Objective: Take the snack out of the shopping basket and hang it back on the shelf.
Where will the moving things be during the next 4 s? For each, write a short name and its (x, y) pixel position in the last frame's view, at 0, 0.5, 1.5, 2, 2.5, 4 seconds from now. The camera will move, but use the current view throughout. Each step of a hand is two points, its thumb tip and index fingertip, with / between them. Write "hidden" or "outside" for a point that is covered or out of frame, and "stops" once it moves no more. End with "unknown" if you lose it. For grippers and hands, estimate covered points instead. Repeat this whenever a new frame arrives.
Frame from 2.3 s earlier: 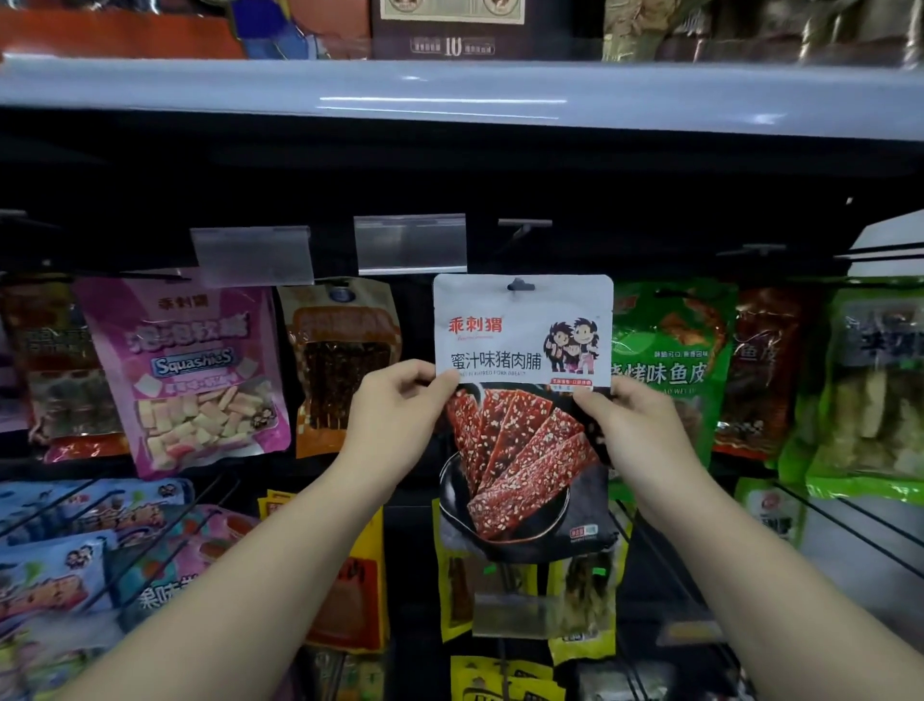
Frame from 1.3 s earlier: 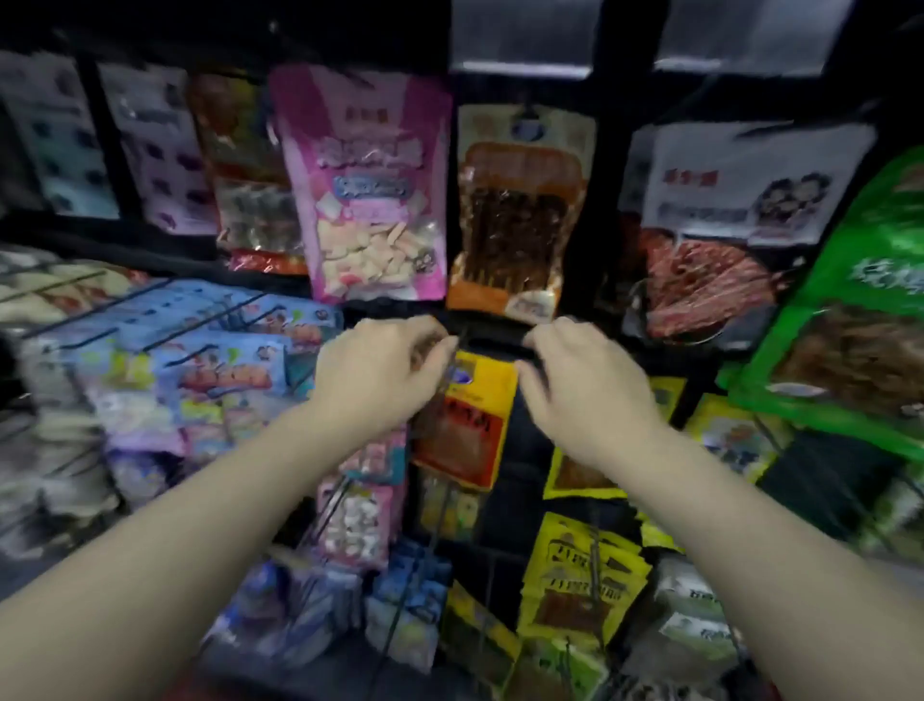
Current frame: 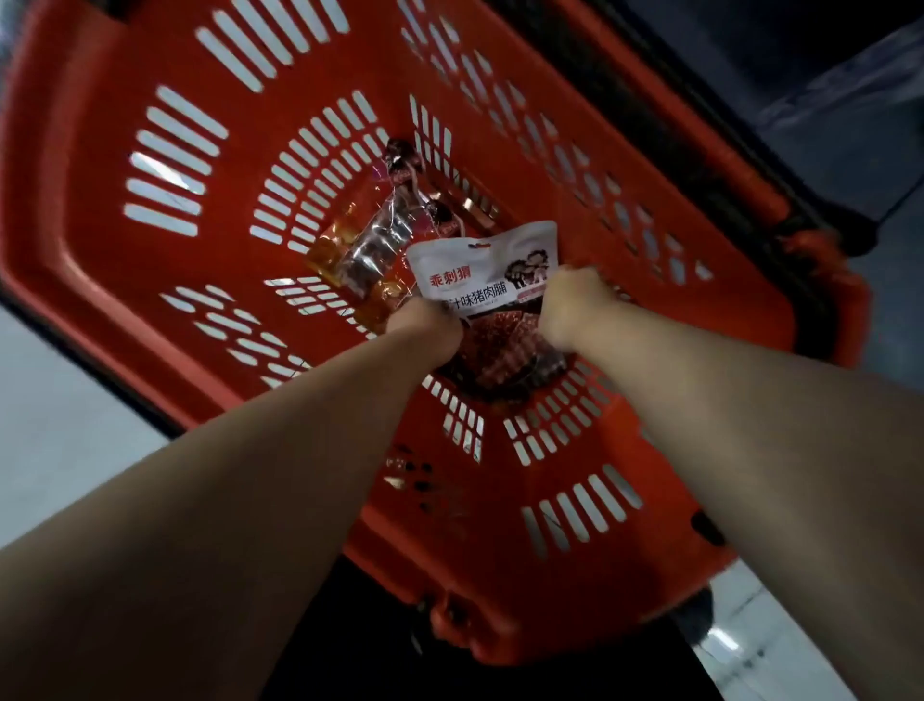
white pork jerky pouch: (494, 311) (468, 267) hidden hidden hidden hidden
left hand: (450, 312)/(443, 307) (396, 239)/(394, 253) unknown
right hand: (556, 306)/(561, 288) (549, 242)/(551, 265) unknown

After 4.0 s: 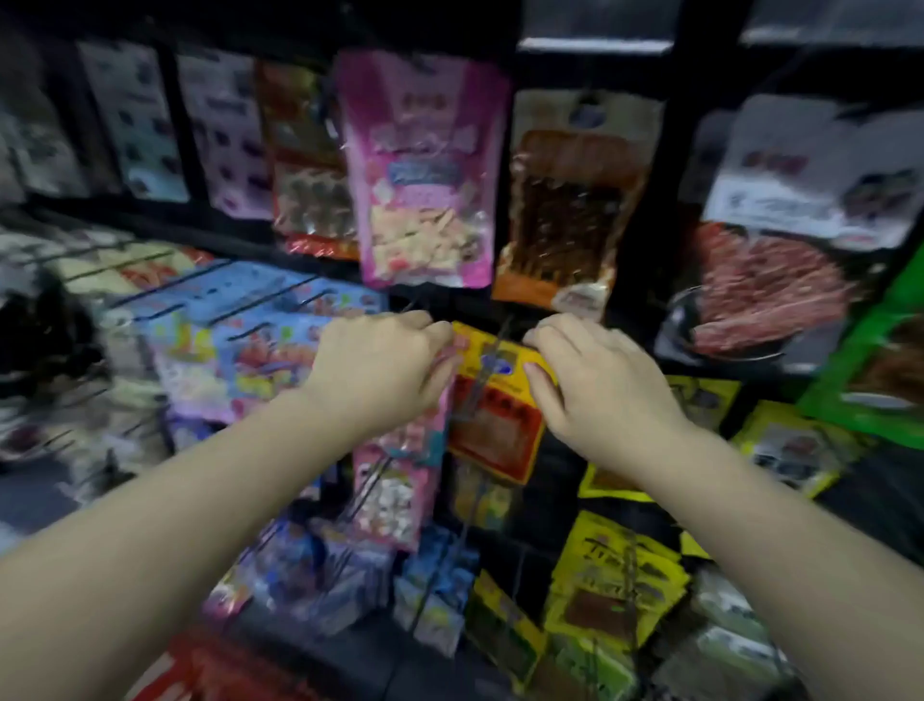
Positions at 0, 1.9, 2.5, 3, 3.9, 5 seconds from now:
orange rainbow chocolate candy pack: hidden outside (195, 699) (102, 531) (82, 156) (191, 170)
left hand: (458, 359)/(429, 358) outside outside (33, 558)/(39, 547) outside/(5, 122) (132, 140)/(84, 37)
right hand: (532, 363)/(538, 353) outside outside (136, 524)/(132, 536) (129, 119)/(139, 162) (224, 136)/(238, 163)

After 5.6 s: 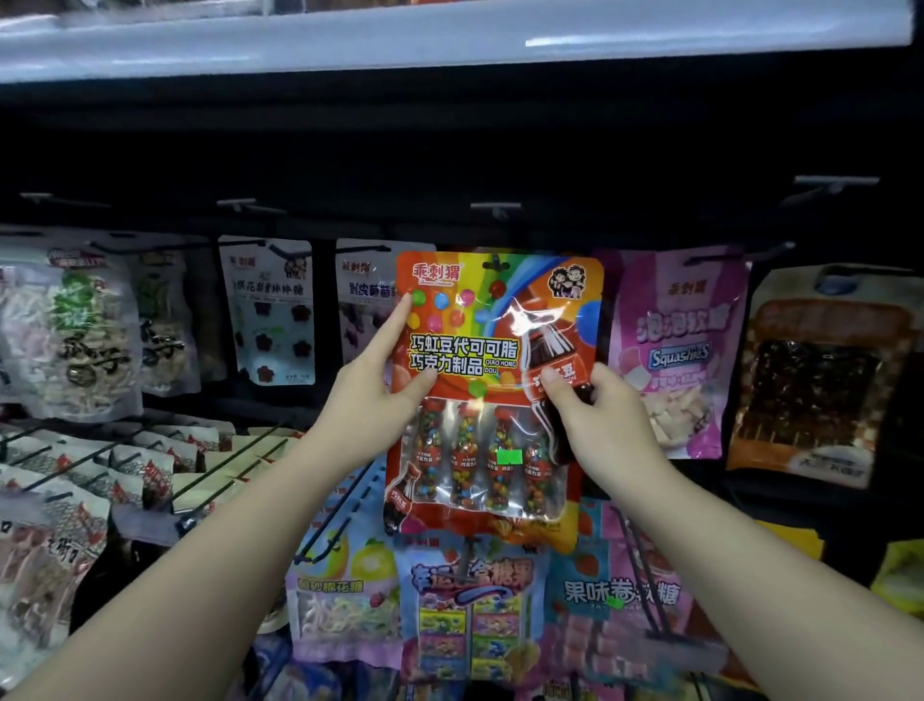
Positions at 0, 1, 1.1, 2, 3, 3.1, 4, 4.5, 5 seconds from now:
orange rainbow chocolate candy pack: (491, 397) (503, 342) stops
orange rainbow chocolate candy pack: outside outside outside outside outside outside outside (165, 639) (476, 475)
left hand: (432, 367)/(406, 285) (359, 491)/(345, 469) (292, 628)/(274, 610) outside unknown
right hand: (547, 366)/(544, 381) (454, 513)/(460, 485) (402, 623)/(408, 605) outside outside outside outside (246, 599)/(257, 621) (541, 455)/(542, 477)

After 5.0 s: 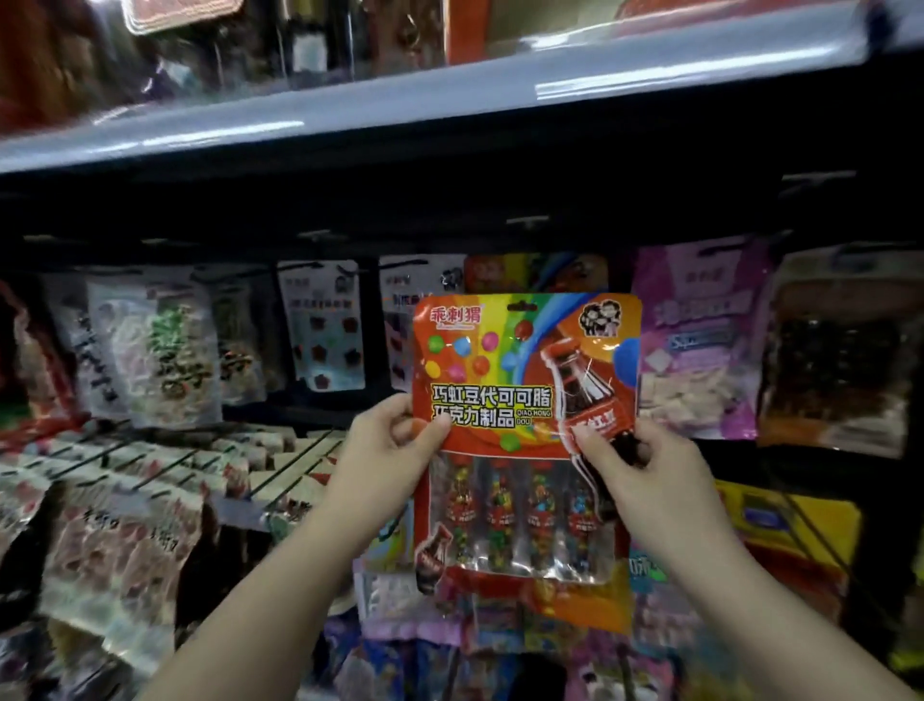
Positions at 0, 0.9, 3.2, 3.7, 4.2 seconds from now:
orange rainbow chocolate candy pack: (523, 448) (538, 398) hidden hidden hidden
left hand: (446, 417)/(454, 413) (474, 360)/(478, 360) outside outside outside
right hand: (578, 427)/(580, 446) (581, 366)/(591, 388) unknown

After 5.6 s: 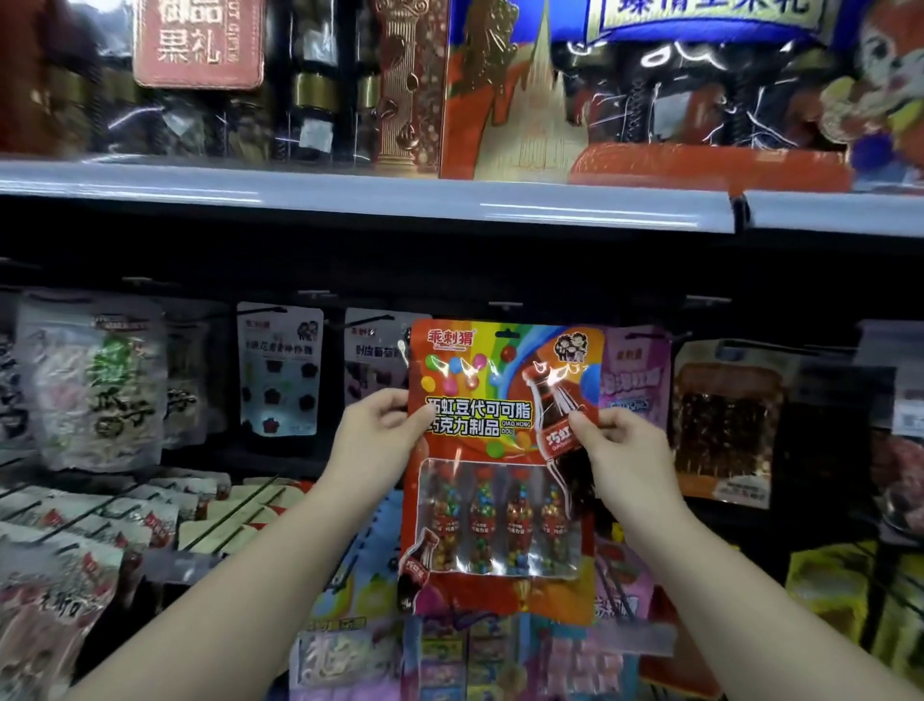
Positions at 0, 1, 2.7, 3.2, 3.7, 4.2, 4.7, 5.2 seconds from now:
orange rainbow chocolate candy pack: (502, 465) (495, 427) hidden hidden hidden hidden hidden (497, 422)
purple and white grape gummy pouch: outside outside outside outside outside outside outside (300, 517)
left hand: (430, 403)/(433, 408) (444, 389)/(444, 400) outside outside outside outside outside (234, 475)/(234, 489)
right hand: (572, 409)/(567, 424) (546, 396)/(546, 414) outside unknown

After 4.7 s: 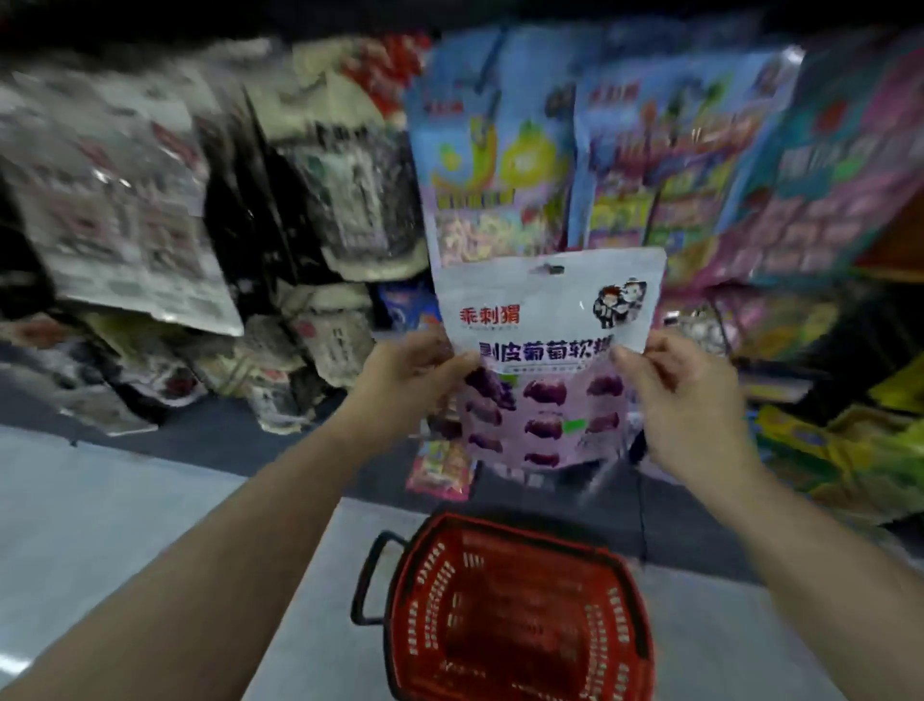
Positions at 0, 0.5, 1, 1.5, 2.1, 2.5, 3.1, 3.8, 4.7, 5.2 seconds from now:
purple and white grape gummy pouch: (546, 361) outside outside outside outside outside outside outside stops
left hand: (472, 357)/(460, 371) outside outside outside outside outside outside outside outside outside

